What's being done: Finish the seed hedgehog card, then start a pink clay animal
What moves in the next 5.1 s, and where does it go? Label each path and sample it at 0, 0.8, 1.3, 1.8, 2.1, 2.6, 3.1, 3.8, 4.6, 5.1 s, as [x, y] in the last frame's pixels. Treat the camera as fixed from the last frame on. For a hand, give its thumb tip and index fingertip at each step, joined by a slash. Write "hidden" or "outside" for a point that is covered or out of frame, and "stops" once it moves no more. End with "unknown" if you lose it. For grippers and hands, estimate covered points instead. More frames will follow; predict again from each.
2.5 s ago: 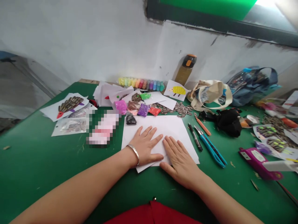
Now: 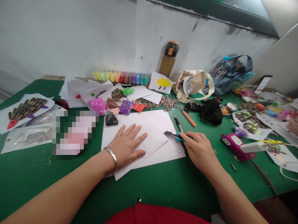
blue utility knife: [182, 139] [183, 141] [184, 144] [178, 147] [176, 149] [173, 151] [172, 153] [172, 155] [167, 159] [164, 159]
right hand: [187, 141]/[180, 134] [185, 143]/[177, 136] [187, 146]/[178, 140] [183, 150]/[172, 142] [182, 153]/[171, 145] [178, 155]/[169, 147] [177, 157]/[167, 149] [174, 160]/[165, 152] [170, 162]/[160, 155] [170, 164]/[158, 156]

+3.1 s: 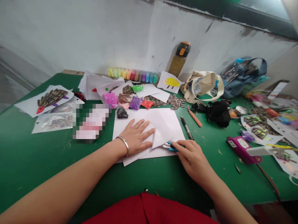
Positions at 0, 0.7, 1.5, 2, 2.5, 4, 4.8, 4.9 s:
blue utility knife: [177, 147] [176, 150] [172, 152] [168, 152] [165, 156] [152, 163] [168, 163] [168, 163]
right hand: [181, 152]/[172, 144] [179, 154]/[170, 146] [175, 156]/[165, 148] [175, 157]/[164, 150] [168, 159]/[158, 152] [164, 166]/[150, 159] [176, 168]/[165, 158] [176, 169]/[165, 158]

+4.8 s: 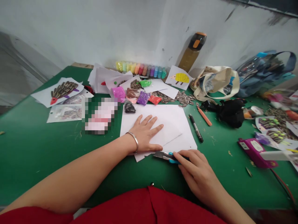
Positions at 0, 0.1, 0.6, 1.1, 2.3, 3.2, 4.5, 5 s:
white paper sheet: [156, 131] [156, 131] [156, 130] [156, 130] [149, 120] [146, 108] [161, 111] [184, 127]
blue utility knife: [176, 159] [177, 159] [200, 137] [202, 132] [212, 133] stops
left hand: [162, 148]/[162, 126] [162, 147]/[162, 126] [160, 140]/[161, 127] [159, 134]/[159, 127] [140, 108]/[139, 108] [133, 101]/[132, 103] [150, 120]/[156, 118] [156, 135]/[167, 131]
right hand: [183, 165]/[172, 154] [183, 165]/[173, 154] [201, 140]/[198, 131] [193, 130]/[192, 124] [177, 104]/[181, 115] [171, 111]/[172, 120] [175, 110]/[173, 117] unknown

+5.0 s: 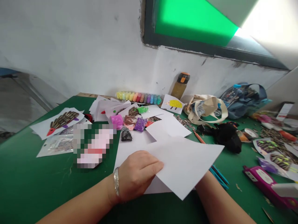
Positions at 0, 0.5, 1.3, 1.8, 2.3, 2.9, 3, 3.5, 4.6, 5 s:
white paper sheet: [183, 162] [168, 145] [153, 153] [153, 154] [152, 153] [152, 153] [152, 153] [152, 153] [147, 153] [125, 122]
white paper half-sheet: [164, 131] [157, 132] hidden hidden hidden hidden hidden hidden [169, 165] [159, 148]
small white paper pieces: [156, 112] [156, 112] [151, 111] [150, 105] [158, 109] [156, 111] [157, 111] [156, 111] [182, 129] [172, 137]
left hand: [155, 171]/[166, 167] [156, 169]/[165, 166] [146, 147]/[139, 155] [146, 146]/[138, 154] [146, 146]/[138, 154] [146, 146]/[137, 154] [146, 146]/[138, 154] [145, 145]/[137, 153] [143, 140]/[138, 147] [115, 121]/[114, 123]

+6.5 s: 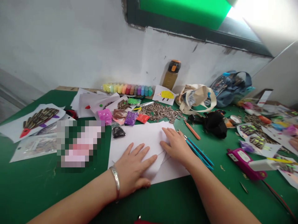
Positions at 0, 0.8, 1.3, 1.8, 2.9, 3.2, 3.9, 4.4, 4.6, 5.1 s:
white paper sheet: [145, 159] [142, 162] [142, 161] [142, 156] [144, 158] [144, 161] [145, 157] [146, 157] [148, 153] [148, 153]
white paper half-sheet: [153, 144] [146, 149] [143, 151] [149, 149] [151, 154] [149, 155] [149, 154] [149, 152] [150, 152] [151, 149]
small white paper pieces: [149, 140] [145, 145] [141, 147] [144, 146] [149, 151] [148, 152] [148, 151] [148, 149] [149, 149] [150, 146]
left hand: [147, 185]/[157, 158] [138, 184]/[151, 163] [143, 187]/[151, 161] [138, 171]/[146, 158] [147, 172]/[150, 157] [148, 177]/[151, 159] [147, 174]/[151, 159] [150, 176]/[151, 159] [150, 174]/[152, 158] [150, 170]/[150, 153]
right hand: [163, 141]/[163, 129] [161, 145]/[157, 135] [166, 142]/[161, 133] [170, 146]/[165, 141] [159, 135]/[151, 130] [158, 140]/[152, 133] [153, 139]/[144, 135] [150, 137]/[140, 132] [163, 133]/[157, 130] [170, 138]/[165, 135]

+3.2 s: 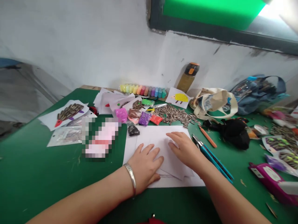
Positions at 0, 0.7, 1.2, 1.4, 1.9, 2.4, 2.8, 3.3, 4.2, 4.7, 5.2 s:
white paper sheet: [157, 160] [159, 157] [159, 156] [162, 154] stops
white paper half-sheet: [164, 156] [164, 154] [164, 152] [165, 152] [165, 149] stops
small white paper pieces: [162, 152] [162, 151] [162, 149] [163, 150] [164, 147] [162, 146] [163, 146] stops
left hand: [160, 177]/[163, 159] [159, 174]/[163, 160] [162, 176]/[163, 160] [162, 174]/[164, 158] [162, 170]/[162, 154] [161, 169]/[163, 157] [161, 168]/[163, 155] [158, 166]/[163, 155] [161, 167]/[164, 155] [162, 166]/[164, 154] [160, 164]/[162, 150]
right hand: [170, 142]/[165, 134] [166, 140]/[156, 135] [163, 138]/[153, 132] [176, 135]/[170, 131] [183, 141]/[178, 138] [178, 140]/[172, 134] [175, 140]/[167, 136] [190, 139]/[185, 140] [173, 144]/[168, 144] [206, 136]/[202, 138] [209, 136]/[207, 136]

